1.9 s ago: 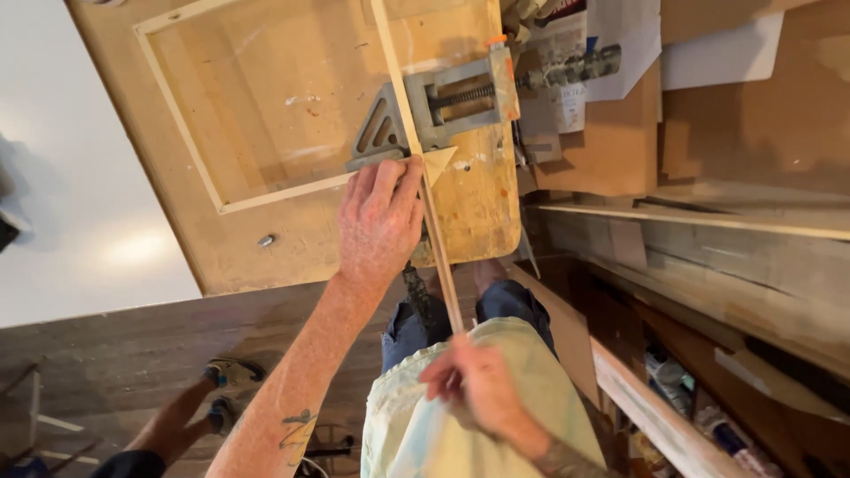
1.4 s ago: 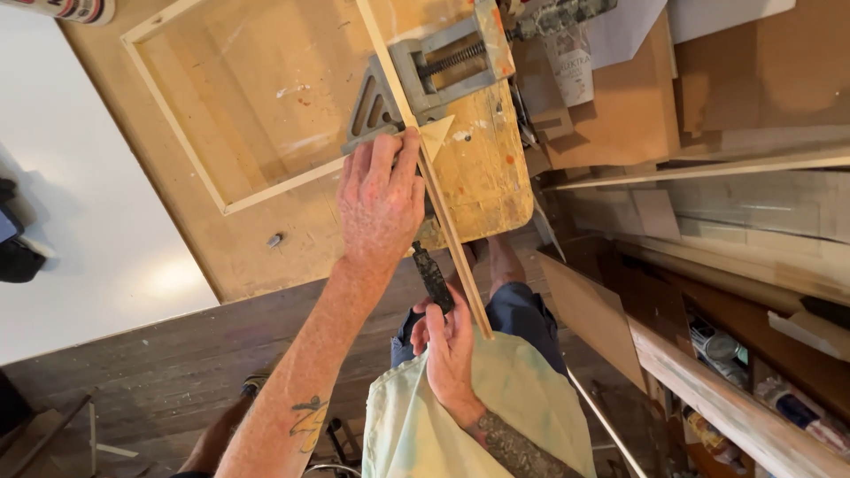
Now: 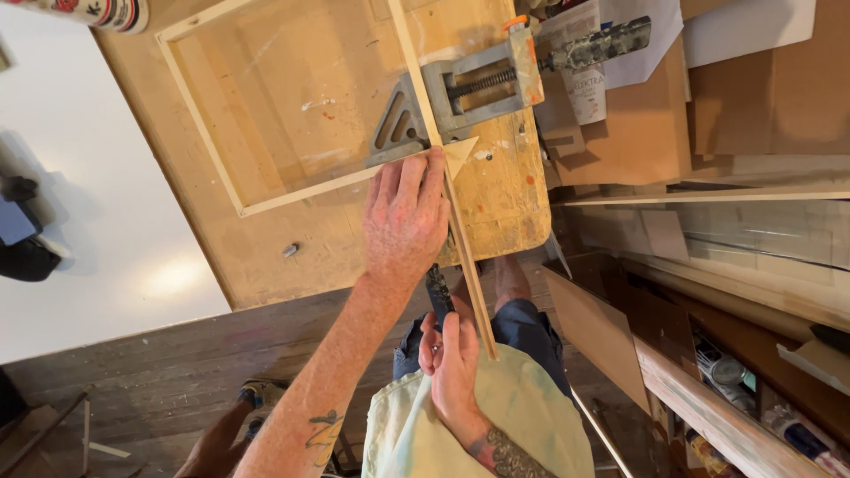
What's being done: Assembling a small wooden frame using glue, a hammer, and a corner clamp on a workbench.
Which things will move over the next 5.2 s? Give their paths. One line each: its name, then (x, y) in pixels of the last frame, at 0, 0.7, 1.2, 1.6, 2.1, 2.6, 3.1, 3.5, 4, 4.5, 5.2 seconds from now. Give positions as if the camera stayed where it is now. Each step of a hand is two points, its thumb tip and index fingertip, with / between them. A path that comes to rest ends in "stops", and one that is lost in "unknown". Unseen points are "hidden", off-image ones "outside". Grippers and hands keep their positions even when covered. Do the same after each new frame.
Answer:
small rectangular wooden frame: (295, 80) (293, 76) (291, 75) (309, 69) (308, 71) (309, 76) (305, 79) (304, 83) (306, 77) (307, 86) (304, 86)
left hand: (420, 183)/(434, 151) (426, 179)/(435, 150) (424, 182)/(435, 148) (429, 175)/(440, 144) (437, 170)/(437, 148) (422, 165)/(435, 147) (422, 163)/(432, 146) (421, 167)/(432, 148) (424, 164)/(434, 147) (444, 173)/(433, 141) (445, 180)/(438, 172)
right hand: (453, 316)/(447, 298) (439, 312)/(436, 296) (443, 313)/(433, 328) (582, 208)/(600, 184) (615, 83)/(601, 39) (627, 74)/(618, 22) (622, 30)/(666, 78) (614, 79)/(611, 32) (622, 47)/(603, 62) (610, 28)/(593, 37) (610, 30)/(597, 40)

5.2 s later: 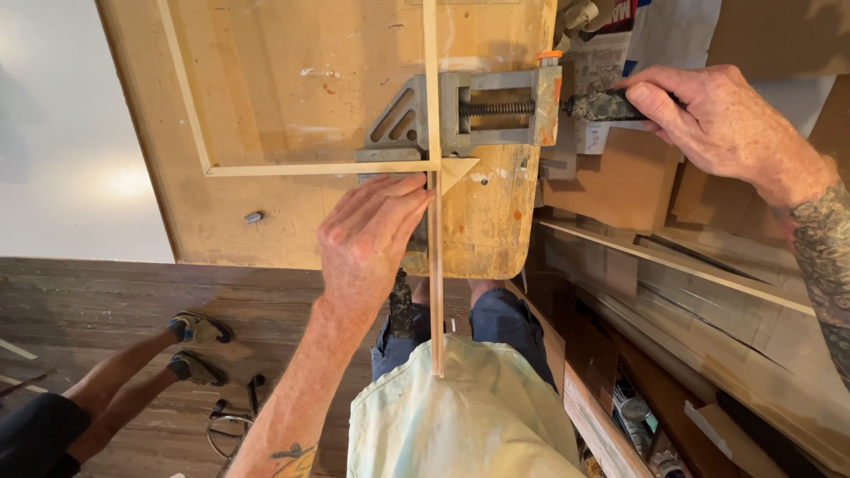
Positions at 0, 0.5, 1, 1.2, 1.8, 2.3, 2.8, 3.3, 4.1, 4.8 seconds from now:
black clamp screw handle: (620, 105) (621, 105) (620, 112) (621, 119) (619, 118) (616, 117) (620, 130) (607, 130) (608, 130) (649, 107)
left hand: (432, 201)/(427, 193) (473, 227)/(437, 165) (384, 322)/(386, 336) (407, 294)/(423, 326) (430, 287)/(404, 323) (427, 284)/(406, 315) (440, 297)/(424, 334) (432, 305)/(408, 323) (430, 297)/(414, 319) (455, 176)/(456, 162)
right hand: (636, 96)/(620, 97) (639, 96)/(617, 92) (617, 132)/(620, 86) (601, 136)/(643, 116) (605, 138)/(644, 153) (587, 144)/(641, 150) (600, 137)/(625, 113) (585, 143)/(637, 148) (590, 149)/(638, 150) (477, 225)/(489, 221)

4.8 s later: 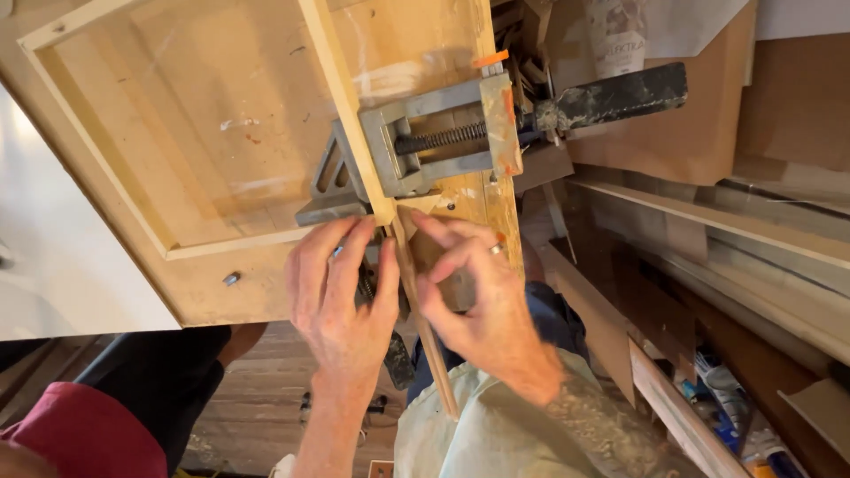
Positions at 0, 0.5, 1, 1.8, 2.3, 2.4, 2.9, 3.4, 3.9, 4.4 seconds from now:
small rectangular wooden frame: (206, 106) (206, 106) (206, 106) (237, 129) (241, 127) (246, 125) (231, 123) (207, 134) (212, 126) (199, 124)
triangular wooden shim: (418, 208) (418, 208) (418, 208) (405, 227) (396, 240) (400, 229) (387, 218) (439, 201) (427, 197) (427, 222)
left hand: (379, 233)/(370, 223) (374, 220)/(372, 210) (389, 218)/(377, 207) (286, 232)/(297, 214) (309, 212)/(308, 202) (310, 207)/(305, 209) (301, 205)/(297, 212) (334, 220)/(327, 215) (365, 225)/(351, 208) (352, 231)/(355, 216)
right hand: (421, 280)/(431, 277) (422, 282)/(437, 284) (422, 256)/(423, 253) (392, 223)/(351, 209) (354, 232)/(298, 203) (346, 235)/(313, 196) (337, 227)/(309, 199) (400, 221)/(388, 198) (425, 210)/(402, 192) (432, 401)/(430, 453)

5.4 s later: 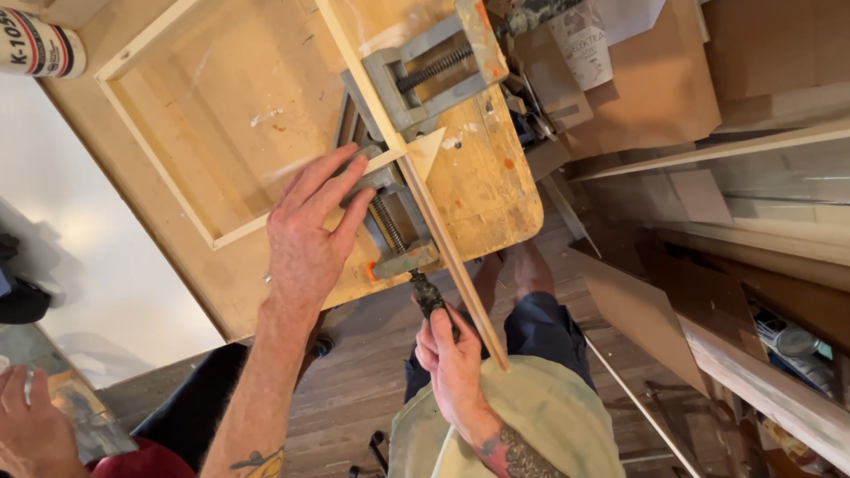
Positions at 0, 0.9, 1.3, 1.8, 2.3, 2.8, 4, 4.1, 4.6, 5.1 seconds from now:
black clamp screw handle: (433, 304) (440, 316) (445, 300) (425, 329) (434, 322) (436, 316) (460, 330) stops
black clamp screw handle: (545, 8) (545, 8) (545, 8) (545, 8) (599, 68) (577, 61) (604, 12) (608, 5) stops
small rectangular wooden frame: (246, 96) (258, 121) (261, 113) (267, 118) (267, 118) (267, 118) (267, 118) (267, 118) (284, 126) (285, 127)
left hand: (368, 187)/(364, 161) (385, 209)/(382, 182) (389, 207)/(387, 181) (378, 241)/(340, 205) (457, 320)/(451, 336) (462, 301)/(454, 334) (456, 326)/(452, 314) (431, 327)/(419, 312) (343, 222)/(336, 202) (335, 220)/(336, 215)
right hand: (437, 313)/(414, 300) (405, 335)/(427, 349) (430, 319)/(434, 329) (400, 391)/(401, 374) (597, 87)/(598, 42) (574, 86)/(595, 55) (567, 87)/(536, 36) (499, 176)/(470, 148) (432, 176)/(432, 167) (438, 186)/(408, 153)

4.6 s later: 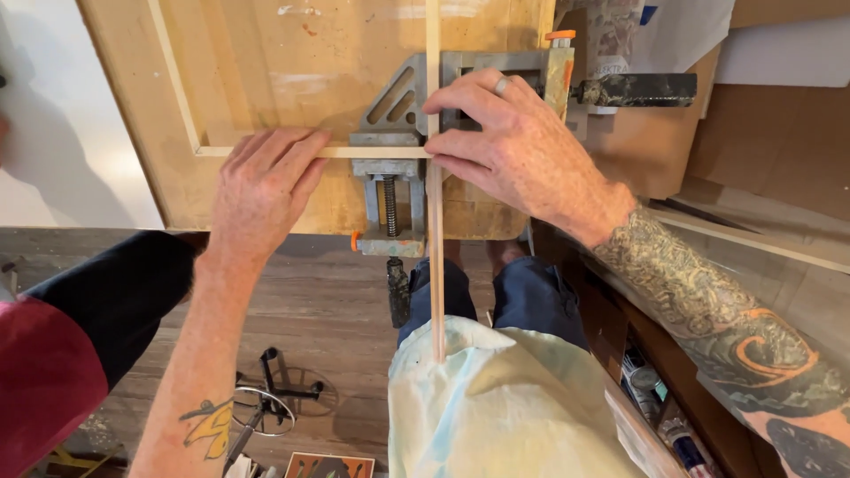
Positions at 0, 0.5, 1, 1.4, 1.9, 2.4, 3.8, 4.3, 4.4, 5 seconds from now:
small rectangular wooden frame: (303, 42) (303, 44) (305, 45) (305, 44) (301, 44) (302, 46) (289, 20) (278, 18) (284, 12) (292, 44)
left hand: (325, 160)/(326, 138) (318, 155)/(322, 151) (319, 150)/(321, 150) (319, 153)/(321, 151) (318, 153)/(321, 153) (318, 159)/(323, 129) (425, 147)/(424, 146) (424, 145)/(423, 153) (425, 146)/(423, 154) (415, 155)/(412, 170)
right hand: (433, 157)/(436, 150) (433, 167)/(420, 128) (432, 152)/(423, 132) (445, 148)/(421, 121) (441, 150)/(423, 121) (434, 144)/(435, 148) (452, 133)/(425, 125) (409, 406)/(409, 413) (371, 381)/(356, 392) (375, 306)/(389, 283)

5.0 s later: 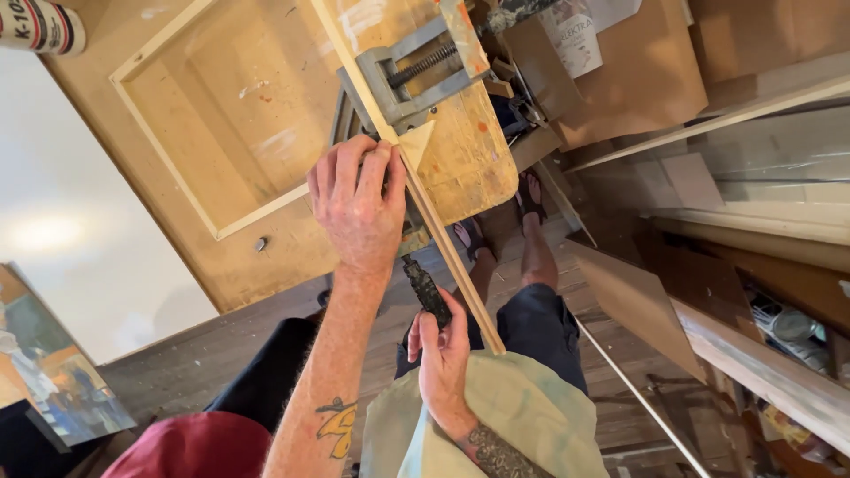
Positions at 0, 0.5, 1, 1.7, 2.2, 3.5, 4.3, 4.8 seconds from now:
black clamp screw handle: (428, 293) (427, 292) (429, 295) (424, 294) (417, 276) (406, 254) (417, 267) (417, 267)
black clamp screw handle: (525, 7) (525, 7) (525, 7) (525, 7) (551, 6) outside outside outside
small rectangular wooden frame: (255, 96) (261, 94) (256, 93) (242, 84) stops
left hand: (387, 141)/(387, 154) (388, 139)/(391, 155) (414, 162)/(392, 134) (455, 276)/(451, 292) (456, 264)/(435, 294) (434, 240)/(424, 273) (272, 265)/(223, 256) (276, 257)/(268, 244)
right hand: (426, 316)/(434, 292) (447, 299)/(421, 330) (455, 295)/(424, 325) (584, 127)/(582, 48) (543, 30)/(597, 14) (516, 9)/outside (437, 165)/(425, 166) (288, 254)/(261, 248)

